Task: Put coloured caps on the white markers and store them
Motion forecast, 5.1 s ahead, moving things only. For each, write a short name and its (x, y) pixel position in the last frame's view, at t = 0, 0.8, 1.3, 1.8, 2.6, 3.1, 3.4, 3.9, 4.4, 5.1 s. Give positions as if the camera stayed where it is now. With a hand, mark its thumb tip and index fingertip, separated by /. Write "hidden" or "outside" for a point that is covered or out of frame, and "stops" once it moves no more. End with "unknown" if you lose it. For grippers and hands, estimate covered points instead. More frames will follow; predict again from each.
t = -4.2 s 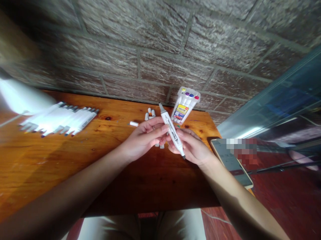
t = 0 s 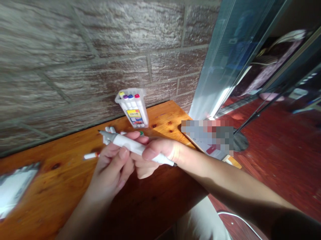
white dual-tip marker: (136, 147) (135, 152) (132, 156) (129, 155) (134, 127) (133, 129) stops
right hand: (132, 158)/(146, 155) (121, 161)/(140, 155) (122, 184)/(132, 179) (118, 168)/(130, 174) (121, 136)/(133, 142) (121, 138)/(133, 144) (120, 140)/(130, 145) (120, 140)/(130, 144) (120, 141)/(129, 144) (119, 142)/(133, 146)

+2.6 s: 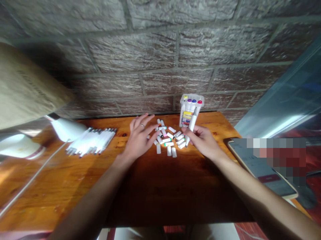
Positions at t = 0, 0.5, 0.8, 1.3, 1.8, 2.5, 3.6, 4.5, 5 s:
white dual-tip marker: (192, 125) (190, 127) (189, 127) (189, 127) (189, 127) (189, 128) (197, 134) stops
white cap with orange end: hidden hidden hidden hidden hidden (146, 137) (167, 135) stops
left hand: (157, 133)/(159, 126) (160, 139)/(165, 136) (162, 141)/(166, 137) (155, 140)/(160, 139) (159, 143)/(163, 139) (144, 132)/(146, 130) (169, 141)/(169, 134) stops
right hand: (182, 130)/(185, 138) (180, 131)/(184, 139) (180, 132)/(181, 139) (179, 132)/(180, 138) (179, 133)/(180, 138) (178, 134)/(183, 140) (184, 132)/(178, 127) (183, 135)/(182, 128) (183, 135)/(182, 129)

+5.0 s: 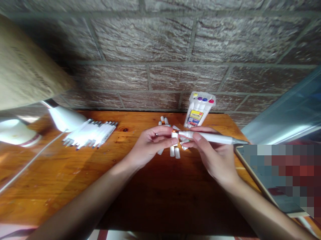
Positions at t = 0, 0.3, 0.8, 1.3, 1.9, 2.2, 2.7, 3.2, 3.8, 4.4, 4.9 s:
white dual-tip marker: (212, 137) (213, 138) (214, 136) (213, 137) (213, 137) (214, 134) (215, 133) (215, 133) (213, 131) (211, 129) (210, 128)
right hand: (194, 136)/(193, 129) (195, 135)/(193, 128) (198, 132)/(195, 128) (195, 134)/(193, 129) (196, 133)/(193, 129) (199, 130)/(196, 127) (202, 129)/(199, 126) (203, 130)/(201, 124) (201, 131)/(204, 120) (202, 131)/(209, 118) (202, 131)/(208, 117)

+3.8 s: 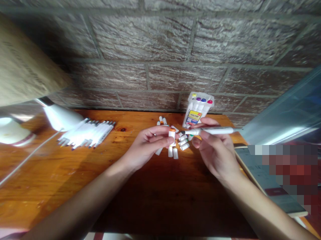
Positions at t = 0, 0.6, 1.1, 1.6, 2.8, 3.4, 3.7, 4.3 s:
white dual-tip marker: (212, 132) (210, 129) (209, 129) (211, 125) (207, 128) (183, 162) (183, 172) (187, 165)
white cap with orange end: (172, 135) (172, 135) (172, 136) (160, 126) (152, 131) stops
left hand: (175, 141)/(176, 132) (175, 141)/(175, 132) (175, 144)/(174, 134) (163, 130)/(162, 123) (159, 132)/(154, 118) (172, 147)/(180, 141) (176, 152)/(183, 147) (185, 177)/(198, 174)
right hand: (199, 131)/(203, 120) (200, 132)/(207, 119) (200, 131)/(207, 118) (206, 124)/(207, 118) (210, 119)/(199, 126) (174, 153)/(178, 168) (174, 161)/(175, 175) (175, 196)/(182, 187)

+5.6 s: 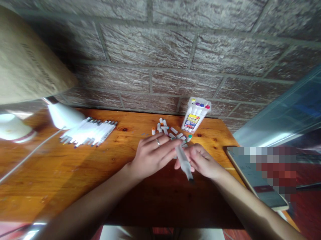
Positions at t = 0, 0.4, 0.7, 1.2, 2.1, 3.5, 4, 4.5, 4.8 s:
white dual-tip marker: (184, 161) (161, 120) (160, 119) (163, 124) (161, 125) stops
white cap with ochre-yellow end: (176, 153) (176, 153) (175, 152) (178, 151) (181, 146) (181, 147) (179, 143) (178, 156) (178, 157)
left hand: (178, 150)/(184, 145) (170, 127)/(167, 139) (168, 127)/(171, 128) (171, 131)/(170, 126) (165, 127)/(166, 122) stops
right hand: (189, 151)/(178, 170) (177, 157)/(175, 149) (177, 158)/(172, 152) (180, 158)/(173, 151) (180, 152)/(176, 143) (180, 155)/(174, 146) (182, 148)/(180, 143) (179, 158)/(176, 160) (184, 155)/(180, 147)

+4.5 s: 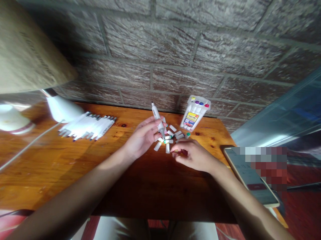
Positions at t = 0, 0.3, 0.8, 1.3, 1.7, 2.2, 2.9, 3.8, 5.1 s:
white dual-tip marker: (159, 120) (158, 120) (158, 121) (158, 121) (159, 121) (160, 122) (162, 124) (169, 133) (176, 142)
white cap with ochre-yellow end: hidden (182, 145) (181, 147) (189, 135) (188, 137) (187, 135) (187, 138) (191, 132) (198, 125)
left hand: (162, 122)/(163, 118) (162, 122)/(163, 118) (161, 122)/(163, 118) (162, 122)/(163, 119) (164, 123)/(164, 119) (169, 129)/(166, 125) (171, 130)/(168, 126) (175, 140)/(177, 133) (180, 147)/(182, 137)
right hand: (176, 155)/(173, 156) (182, 152)/(178, 144) (183, 149)/(182, 149) (187, 140)/(183, 136) (188, 141)/(182, 135) (184, 139)/(183, 134) (183, 142)/(182, 137) (188, 134)/(189, 127) (196, 127)/(192, 127)

